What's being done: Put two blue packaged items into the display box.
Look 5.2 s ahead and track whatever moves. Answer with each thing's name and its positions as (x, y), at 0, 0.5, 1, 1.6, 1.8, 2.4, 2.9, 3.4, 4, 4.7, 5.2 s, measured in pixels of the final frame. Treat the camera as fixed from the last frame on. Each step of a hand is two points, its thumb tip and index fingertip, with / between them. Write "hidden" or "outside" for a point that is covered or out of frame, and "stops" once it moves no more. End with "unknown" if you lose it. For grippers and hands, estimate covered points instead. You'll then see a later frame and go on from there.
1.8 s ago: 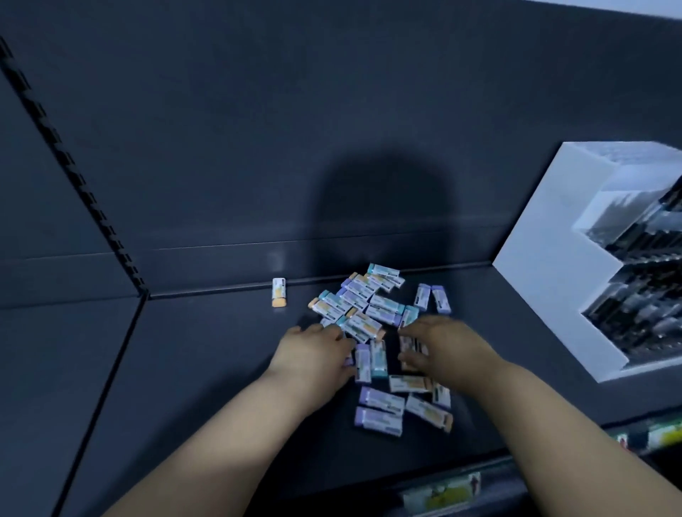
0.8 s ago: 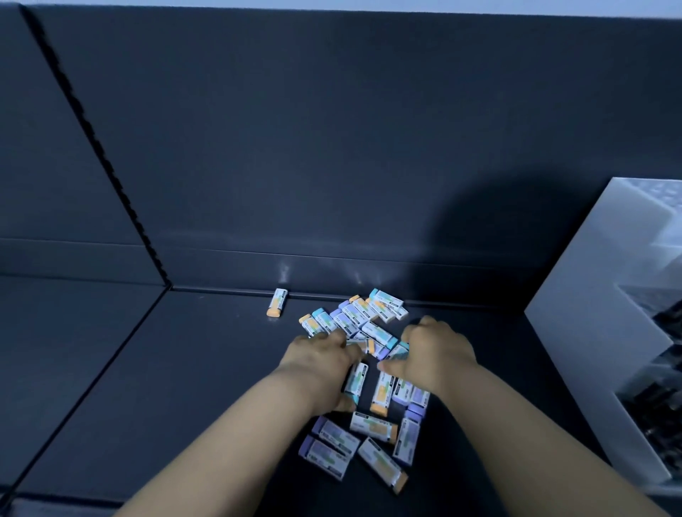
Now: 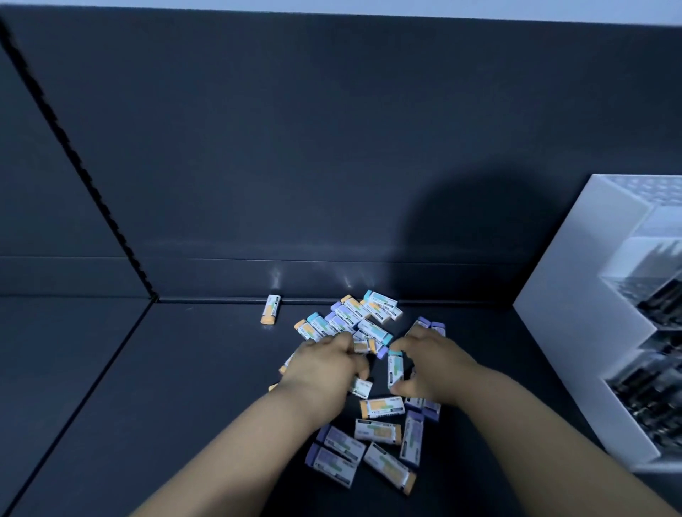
blue packaged eraser: (361, 388) (367, 384) (374, 388) (368, 388) (365, 388) (368, 382) (370, 382) (365, 384) (337, 364) outside outside
blue packaged eraser: (395, 369) (387, 372) (393, 373) (393, 374) (393, 374) (389, 377) (388, 378) (389, 380) (363, 362) outside outside
left hand: (341, 374)/(371, 361) (375, 382)/(334, 350) (382, 387)/(340, 352) (387, 394)/(367, 360) (375, 388)/(344, 349) (364, 376)/(342, 346) (385, 382)/(373, 351) (369, 397)/(373, 349) (345, 377)/(338, 324) outside outside
right hand: (387, 385)/(384, 342) (380, 391)/(373, 341) (386, 386)/(380, 338) (390, 393)/(380, 343) (387, 391)/(385, 342) (384, 398)/(382, 344) (379, 401)/(379, 345) (381, 402)/(377, 344) (355, 382)/(357, 333) outside outside

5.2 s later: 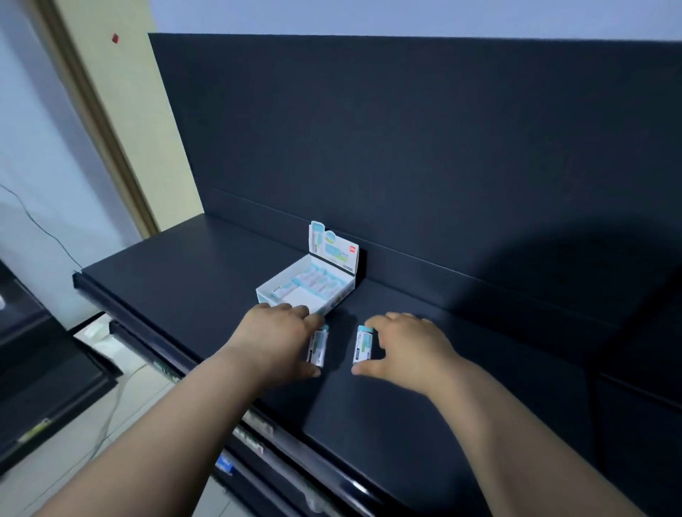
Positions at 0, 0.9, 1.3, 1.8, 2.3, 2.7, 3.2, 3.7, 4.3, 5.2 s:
blue packaged eraser: (318, 346) (291, 291) (292, 292) (292, 294) (293, 294) (295, 296) (293, 293) stops
blue packaged eraser: (363, 344) (302, 291) stops
left hand: (329, 358)/(330, 307) (290, 303)/(307, 279) (289, 304)/(312, 279) (288, 302)/(302, 283) (293, 306)/(316, 276) (293, 304)/(317, 278) (293, 303)/(315, 275) (289, 301)/(308, 274) (284, 297)/(304, 272) (357, 336)/(380, 305)
right hand: (346, 363)/(361, 319) (285, 297)/(315, 277) (287, 298)/(313, 279) (291, 298)/(315, 284) (286, 297)/(310, 276) (285, 298)/(308, 272) (283, 297)/(312, 277) (285, 300)/(313, 273) (290, 300)/(315, 278) (356, 333)/(394, 300)

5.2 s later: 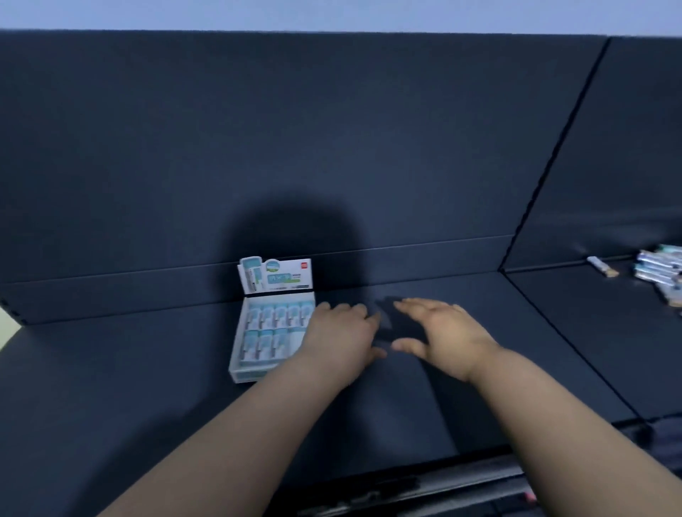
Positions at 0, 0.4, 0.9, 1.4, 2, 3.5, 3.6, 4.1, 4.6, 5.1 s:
blue packaged eraser: hidden hidden (678, 289) (678, 289) (678, 289) (673, 298) (672, 299) outside outside outside
blue packaged eraser: hidden hidden outside outside outside (681, 266) outside outside outside outside
left hand: (389, 342)/(382, 304) (561, 358)/(546, 313) (654, 335)/(634, 299) outside outside outside/(672, 267) outside/(670, 269) outside outside outside
right hand: (387, 340)/(389, 292) (552, 370)/(537, 326) (662, 349)/(642, 313) outside outside outside/(676, 264) outside outside/(681, 261) outside outside

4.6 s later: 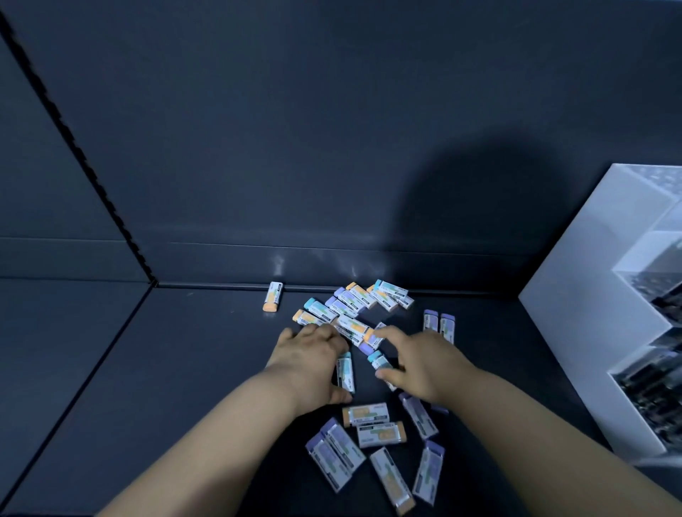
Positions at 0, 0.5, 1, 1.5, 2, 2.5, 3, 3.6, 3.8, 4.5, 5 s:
blue packaged eraser: (345, 372) (346, 374) (347, 370) (263, 377) outside outside outside outside outside outside outside
blue packaged eraser: (383, 369) (374, 374) (371, 364) (292, 373) outside outside outside outside outside outside outside
left hand: (356, 388)/(353, 335) (357, 391)/(354, 333) (357, 389)/(351, 332) (277, 391)/(265, 329) outside outside outside outside outside outside outside
right hand: (372, 360)/(371, 318) (369, 390)/(371, 343) (367, 381)/(360, 331) (285, 395)/(278, 344) outside outside outside outside outside outside outside

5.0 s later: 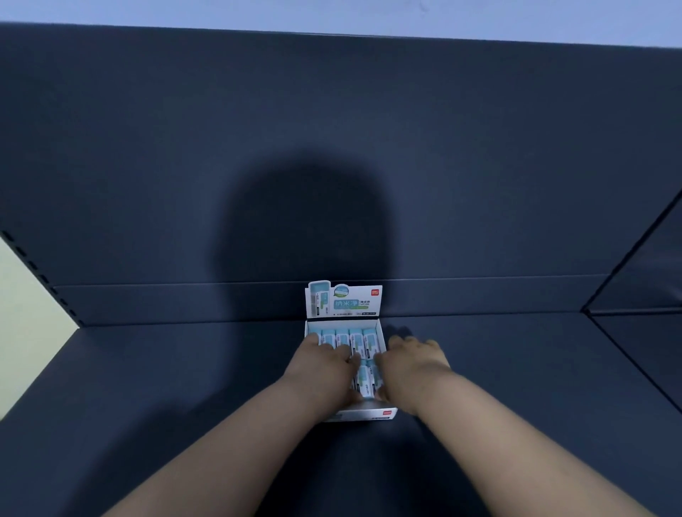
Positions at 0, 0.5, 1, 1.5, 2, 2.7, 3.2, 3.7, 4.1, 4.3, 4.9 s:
left hand: (364, 385)/(359, 342) (366, 387)/(356, 348) (314, 364)/(312, 317) (323, 385)/(321, 343) (369, 365)/(363, 314) (655, 441)/(623, 376) outside outside outside outside outside
right hand: (381, 381)/(380, 356) (381, 382)/(379, 354) (368, 356)/(367, 315) (367, 391)/(367, 333) (372, 363)/(386, 314) (654, 433)/(635, 366) outside outside outside outside outside

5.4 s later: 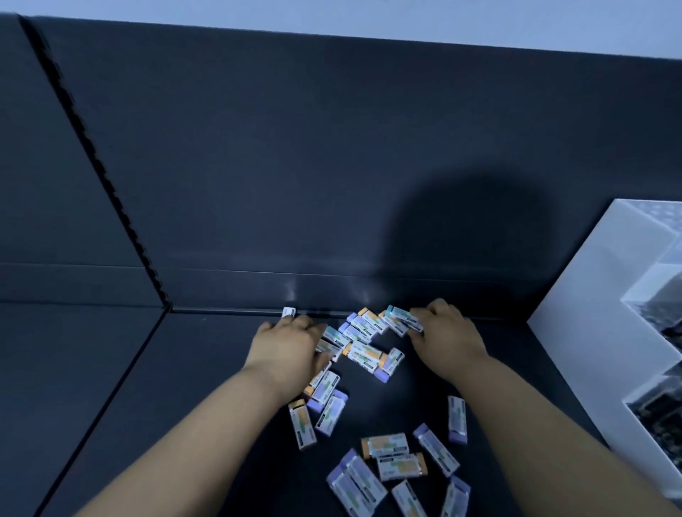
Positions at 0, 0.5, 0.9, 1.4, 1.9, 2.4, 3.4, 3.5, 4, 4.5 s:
blue packaged eraser: (335, 337) (336, 336) (342, 340) (342, 341) (349, 340) (344, 379) outside outside outside outside
blue packaged eraser: (403, 316) (399, 319) (394, 333) (392, 337) (382, 332) (374, 373) outside outside outside outside
left hand: (334, 345)/(328, 313) (343, 337)/(326, 323) (352, 343)/(334, 324) (349, 351)/(332, 322) (357, 352)/(352, 306) (357, 397)/(349, 338) outside outside outside outside
right hand: (408, 325)/(408, 304) (398, 322)/(409, 315) (391, 338)/(391, 302) (376, 345)/(408, 316) (374, 349)/(383, 312) (367, 400)/(370, 348) outside outside outside outside

